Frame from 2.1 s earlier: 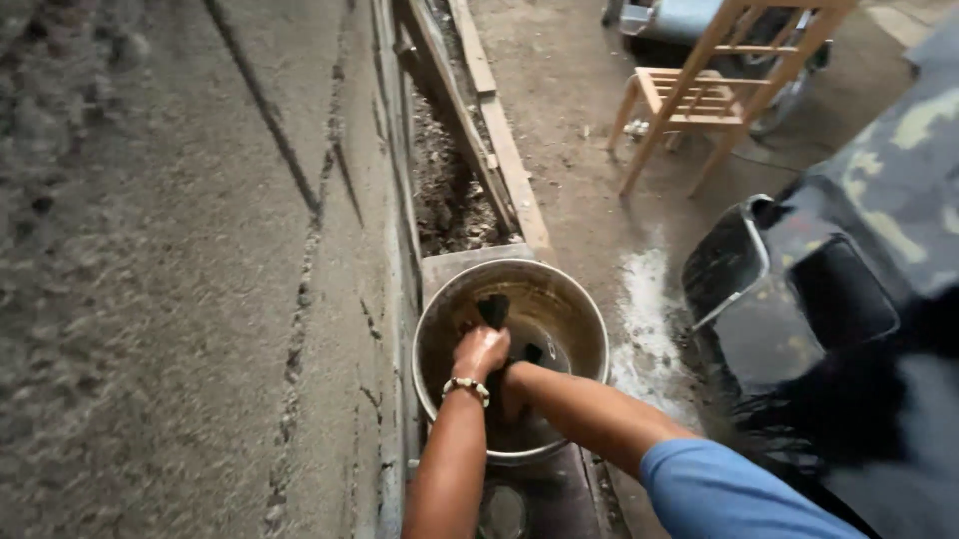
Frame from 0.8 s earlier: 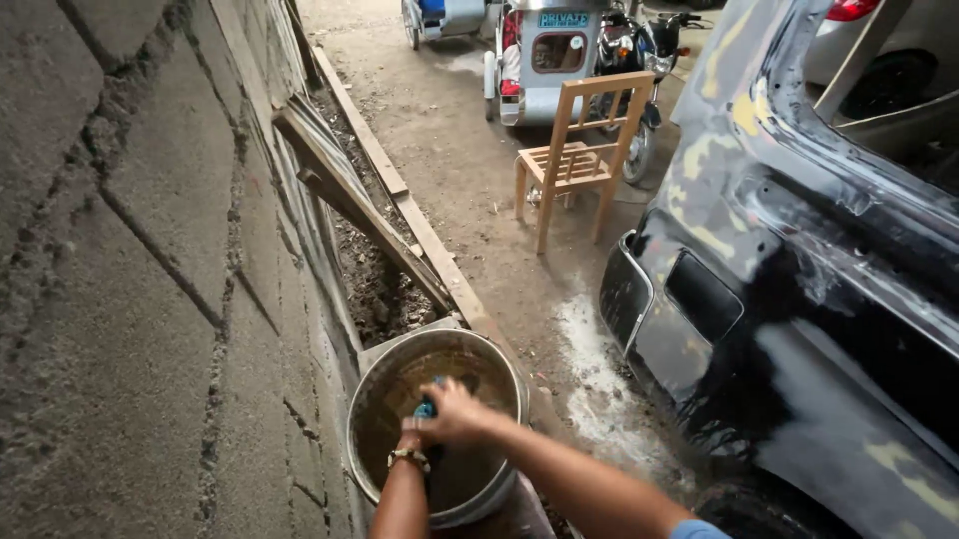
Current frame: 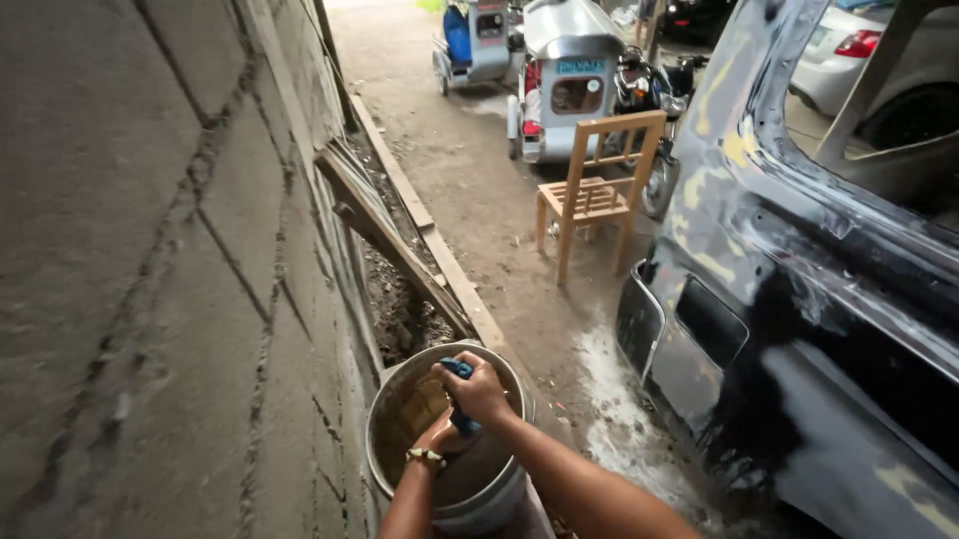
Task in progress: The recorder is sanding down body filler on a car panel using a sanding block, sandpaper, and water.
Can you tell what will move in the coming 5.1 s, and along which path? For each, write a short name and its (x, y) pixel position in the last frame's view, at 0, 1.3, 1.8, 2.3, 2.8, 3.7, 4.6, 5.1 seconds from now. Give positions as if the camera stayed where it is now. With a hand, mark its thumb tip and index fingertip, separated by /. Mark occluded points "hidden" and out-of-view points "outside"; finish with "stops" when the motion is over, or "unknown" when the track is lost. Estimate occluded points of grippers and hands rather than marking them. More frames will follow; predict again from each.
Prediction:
blue cloth: (458, 389) outside outside outside outside hidden hidden hidden
left hand: (475, 431)/(480, 418) outside outside outside outside outside outside outside
right hand: (434, 370)/(445, 377) outside outside outside outside unknown

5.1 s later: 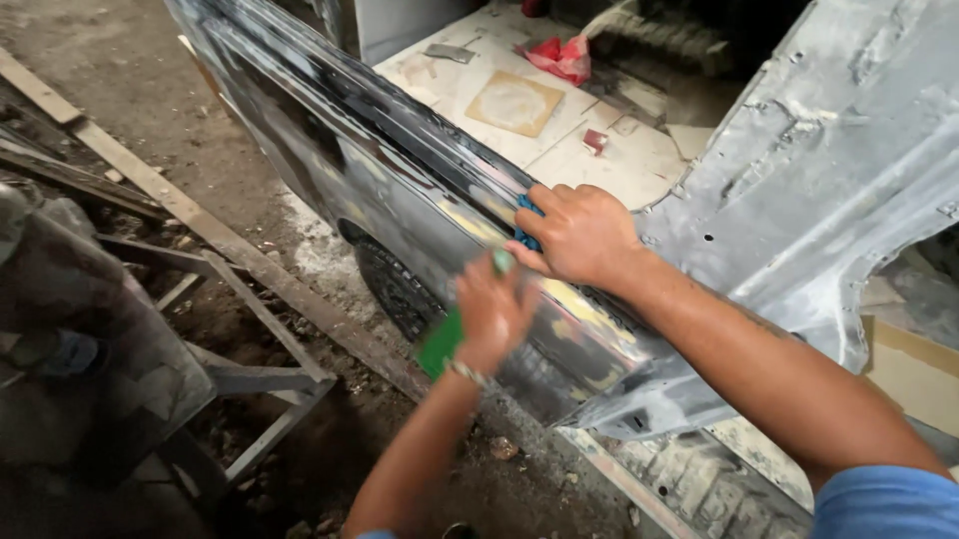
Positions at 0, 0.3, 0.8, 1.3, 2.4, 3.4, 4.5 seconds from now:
green sanding block with sandpaper: (462, 319) (463, 305) (486, 320) (471, 325) (523, 357) (440, 302) (518, 328)
left hand: (536, 284)/(522, 250) (526, 258)/(501, 231) (564, 286)/(551, 254) (539, 289)/(522, 259) (609, 326)/(592, 288) (501, 254)/(477, 228) (528, 322)/(503, 300)
right hand: (509, 252)/(537, 232) (515, 251)/(534, 223) (521, 242)/(541, 216) (522, 251)/(533, 217) (523, 249)/(534, 215) (507, 252)/(531, 231) (492, 251)/(516, 235)

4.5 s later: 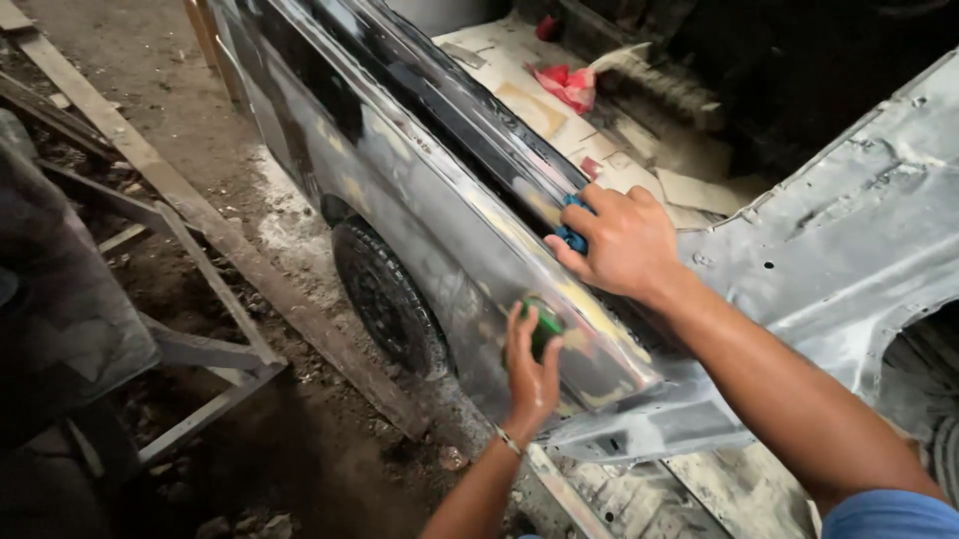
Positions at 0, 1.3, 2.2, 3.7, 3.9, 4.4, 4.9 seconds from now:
green sanding block with sandpaper: (538, 329) (502, 326) (488, 306) (526, 350) (575, 404) (597, 404) (565, 348)
blue cloth: (572, 228) (578, 224) (604, 216) (591, 234) (602, 255) (726, 381) (729, 357)
left hand: (549, 325)/(527, 299) (516, 321)/(485, 299) (501, 299)/(480, 284) (534, 335)/(506, 322) (588, 394)/(556, 376) (612, 400)/(581, 375) (578, 340)/(546, 319)
right hand: (548, 245)/(574, 233) (558, 238)/(585, 227) (585, 239)/(608, 224) (573, 251)/(593, 232) (581, 258)/(601, 240) (700, 390)/(711, 377) (702, 372)/(718, 359)

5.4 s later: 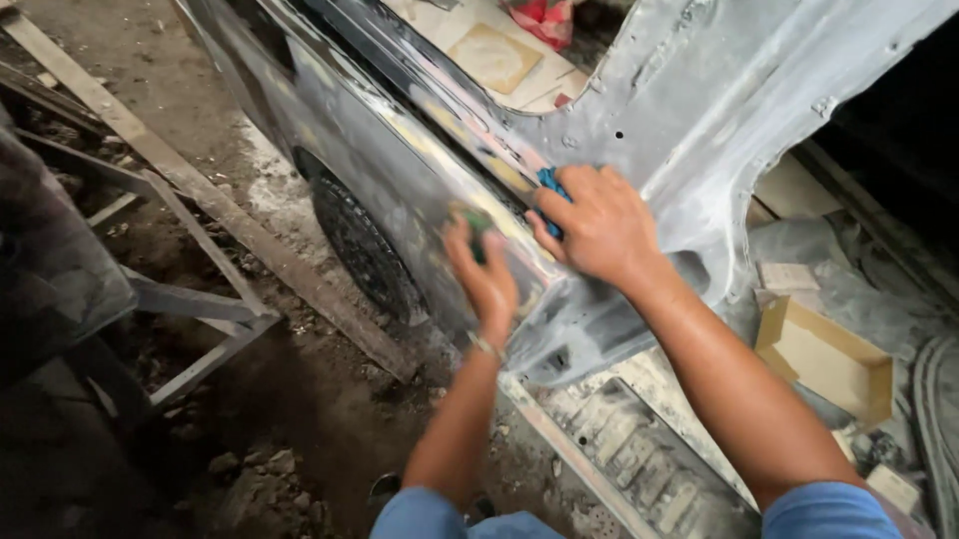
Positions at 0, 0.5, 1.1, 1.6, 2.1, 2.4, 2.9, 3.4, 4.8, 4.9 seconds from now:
green sanding block with sandpaper: (478, 240) (531, 309) (493, 262) (513, 278) (545, 313) (548, 315) (485, 245) (537, 341) (578, 402) (573, 403)
blue cloth: (551, 199) (557, 202) (553, 197) (558, 189) (559, 188) (561, 186) (558, 187) (578, 245) (603, 418) (604, 418)
left hand: (492, 235)/(465, 218) (547, 301)/(515, 273) (511, 265)/(481, 239) (532, 284)/(504, 254) (564, 323)/(540, 288) (566, 327)/(543, 293) (505, 244)/(473, 217) (564, 348)/(528, 301) (603, 315)/(538, 275) (582, 289)/(522, 257)
right hand: (535, 222)/(547, 207) (539, 217)/(551, 205) (537, 212)/(549, 201) (540, 208)/(558, 201) (540, 205)/(557, 200) (541, 206)/(556, 199) (540, 208)/(558, 199) (555, 253)/(565, 241) (582, 408)/(587, 411) (581, 409)/(588, 413)

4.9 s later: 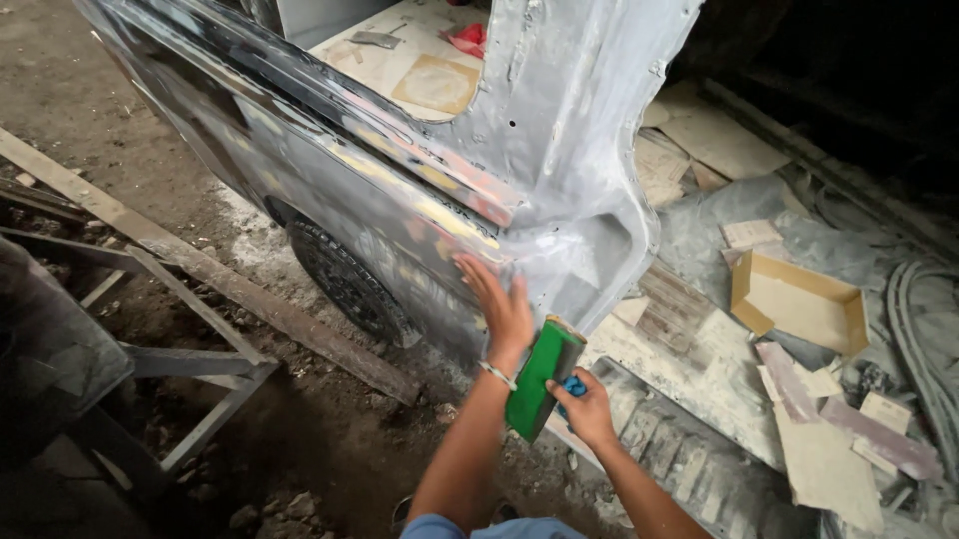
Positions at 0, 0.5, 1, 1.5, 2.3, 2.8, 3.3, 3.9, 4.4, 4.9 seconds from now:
green sanding block with sandpaper: (542, 379) (545, 380) (500, 324) (474, 293) (474, 291) (473, 291) (470, 292) (497, 315) (516, 316) (496, 310)
blue cloth: (572, 388) (576, 389) (536, 332) (506, 301) (503, 302) (501, 300) (497, 300) (530, 319) (556, 318) (530, 309)
left hand: (521, 269)/(464, 251) (500, 262)/(456, 247) (458, 241)/(418, 226) (390, 210)/(360, 203) (443, 228)/(399, 219) (445, 224)/(408, 199) (378, 175)/(341, 153) (479, 249)/(442, 225) (470, 212)/(427, 179) (407, 158)/(356, 146)
right hand: (550, 383)/(558, 386) (552, 385)/(561, 388) (512, 336)/(517, 318) (486, 305)/(489, 279) (484, 303)/(490, 283) (483, 303)/(492, 283) (480, 303)/(488, 284) (507, 324)/(507, 300) (529, 327)/(528, 306) (514, 321)/(518, 302)

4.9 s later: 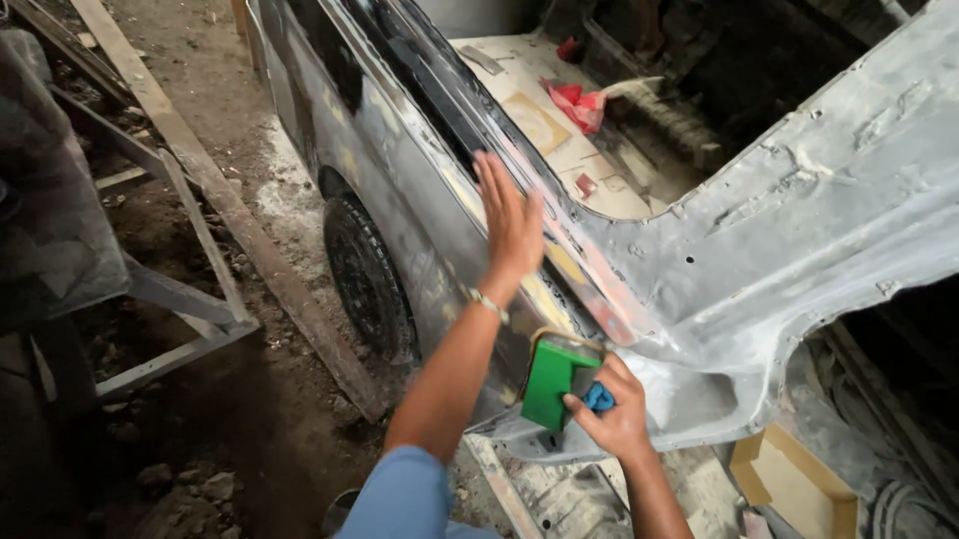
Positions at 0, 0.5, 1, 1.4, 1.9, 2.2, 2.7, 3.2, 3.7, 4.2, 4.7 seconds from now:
green sanding block with sandpaper: (559, 382) (564, 379) (588, 429) (570, 368) (468, 249) (464, 199) (476, 212) (456, 177) (473, 199) (467, 187) (489, 239)
blue cloth: (598, 397) (606, 395) (633, 442) (609, 398) (566, 247) (520, 215) (523, 195) stops
left hand: (542, 193)/(493, 158) (535, 188)/(485, 157) (613, 349)/(596, 297) (576, 371)/(544, 296) (484, 227)/(452, 188) (473, 152)/(446, 124) (488, 173)/(457, 138) (483, 162)/(464, 131) (489, 169)/(462, 142) (482, 147)/(450, 123) (501, 199)/(469, 169)
right hand: (575, 402)/(586, 384) (576, 393)/(583, 368) (608, 445)/(607, 422) (575, 393)/(593, 380) (545, 261)/(554, 227) (520, 243)/(514, 206) (517, 212)/(516, 184) (518, 212)/(517, 180) (510, 203)/(519, 181) stops

